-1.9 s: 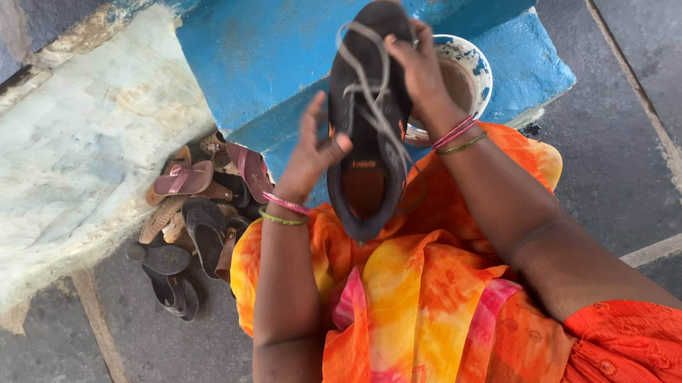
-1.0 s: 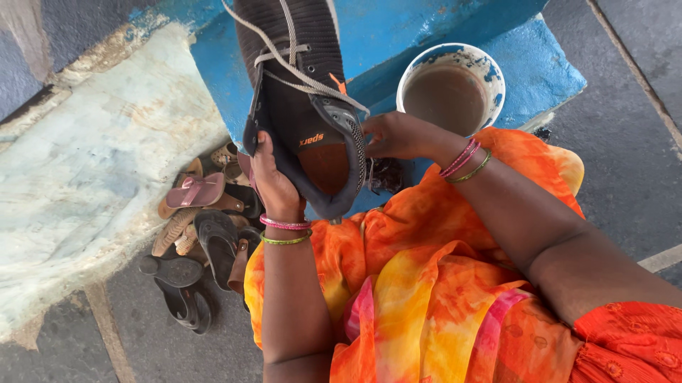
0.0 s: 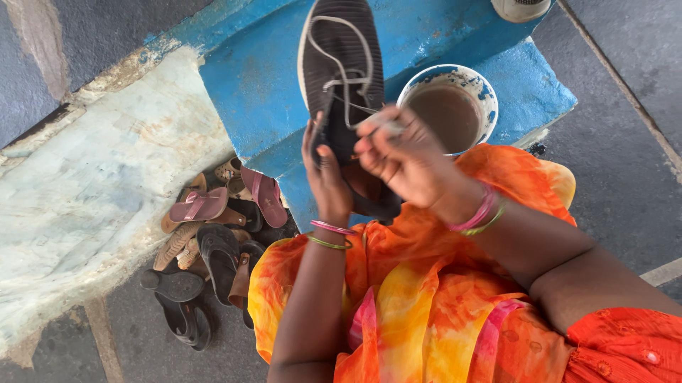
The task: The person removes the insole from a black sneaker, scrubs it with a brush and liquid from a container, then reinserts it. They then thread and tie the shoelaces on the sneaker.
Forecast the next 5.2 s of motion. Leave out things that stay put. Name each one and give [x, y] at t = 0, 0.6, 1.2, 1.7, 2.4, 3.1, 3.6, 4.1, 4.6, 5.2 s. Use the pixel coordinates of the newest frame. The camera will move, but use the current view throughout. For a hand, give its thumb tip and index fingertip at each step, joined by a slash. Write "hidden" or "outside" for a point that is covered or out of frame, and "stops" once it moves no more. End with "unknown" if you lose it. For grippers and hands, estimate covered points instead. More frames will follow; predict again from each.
black sneaker: [346, 101] [363, 95] [359, 97] [363, 99] [359, 92] [236, 94] [326, 88] [291, 94] [303, 112] [306, 116]
grey shoelace: [350, 85] [397, 97] [393, 98] [392, 96] [380, 101] [239, 151] [348, 110] [297, 139] [312, 125] [313, 118]
left hand: [321, 147]/[322, 121] [383, 165]/[367, 131] [380, 167]/[365, 132] [383, 160]/[366, 128] [373, 151]/[343, 123] [255, 149]/[213, 134] [357, 145]/[318, 146] [307, 153]/[274, 141] [332, 171]/[275, 158] [260, 167]/[261, 123]
right hand: [387, 133]/[384, 122] [389, 116]/[393, 107] [383, 119]/[392, 111] [391, 125]/[391, 99] [372, 139]/[372, 129] [382, 305]/[368, 304] [350, 177]/[369, 165] [359, 260]/[370, 248] [388, 106]/[356, 122] [363, 125]/[346, 137]

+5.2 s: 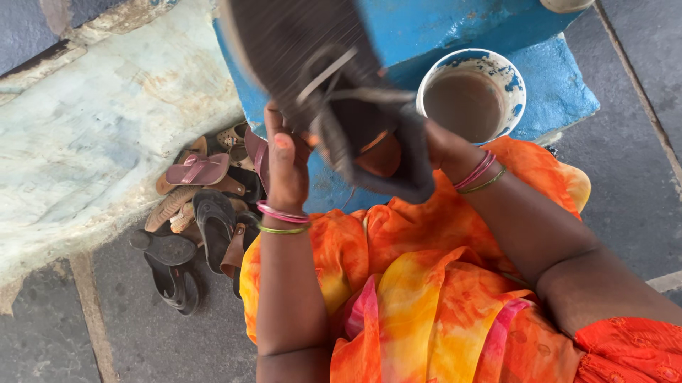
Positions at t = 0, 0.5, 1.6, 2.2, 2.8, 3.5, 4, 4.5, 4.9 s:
black sneaker: [328, 87] [283, 105] [291, 97] [302, 91] [366, 110] [356, 108] [358, 111] [365, 103] [348, 104]
grey shoelace: [336, 90] [344, 126] [339, 119] [353, 122] [377, 126] [372, 128] [374, 131] [405, 132] [377, 116]
left hand: [279, 138]/[280, 89] [269, 129]/[259, 106] [282, 123]/[258, 110] [291, 124]/[266, 112] [349, 143]/[323, 122] [331, 142]/[313, 120] [338, 144]/[306, 123] [352, 133]/[311, 128] [332, 121]/[295, 117]
right hand: [386, 104]/[364, 116] [491, 33]/[499, 22] [408, 103]/[408, 87] [379, 170]/[372, 156] [405, 120]/[401, 120] [404, 125]/[396, 127] [404, 124]/[399, 122] [422, 113]/[423, 92] [413, 107]/[409, 102]

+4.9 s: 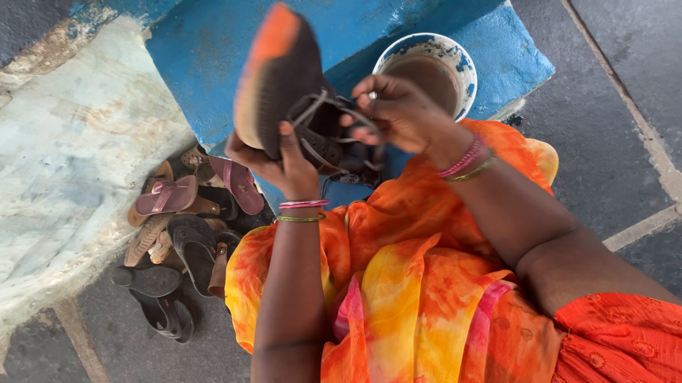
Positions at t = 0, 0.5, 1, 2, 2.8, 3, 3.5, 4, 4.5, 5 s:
black sneaker: [296, 104] [262, 99] [281, 101] [302, 106] [142, 119] [190, 101] [236, 95] [230, 96] [274, 90] [311, 88]
grey shoelace: [328, 112] [313, 99] [320, 103] [317, 114] [186, 125] [235, 112] [270, 123] [264, 122] [304, 120] [328, 119]
left hand: [281, 125]/[244, 125] [234, 117]/[215, 118] [249, 112]/[238, 111] [282, 114]/[265, 114] [131, 162]/[117, 157] [187, 146]/[169, 160] [226, 136]/[206, 134] [219, 138]/[200, 140] [259, 124]/[234, 116] [301, 136]/[259, 97]
right hand: [364, 98]/[360, 93] outside [433, 64]/[435, 60] [334, 145]/[337, 133] [367, 183]/[379, 175] [326, 172]/[328, 153] [337, 193]/[338, 187] [337, 196]/[334, 190] [338, 125]/[321, 109] [347, 122]/[331, 113]

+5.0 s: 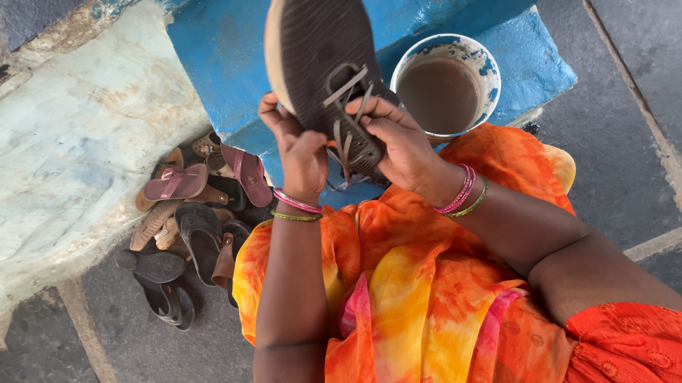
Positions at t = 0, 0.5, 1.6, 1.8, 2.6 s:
black sneaker: [332, 85] [332, 84] [314, 81] [269, 76] [258, 72]
grey shoelace: [347, 117] [348, 118] [337, 108] [309, 107] [295, 101]
left hand: [319, 132]/[280, 92] [340, 131]/[291, 88] [304, 114]/[280, 92] [255, 107]/[225, 93] [244, 114]/[218, 101]
right hand: [366, 121]/[351, 111] [354, 130]/[342, 110] [348, 135]/[365, 125] [360, 152]/[382, 139] [356, 138]/[353, 139]

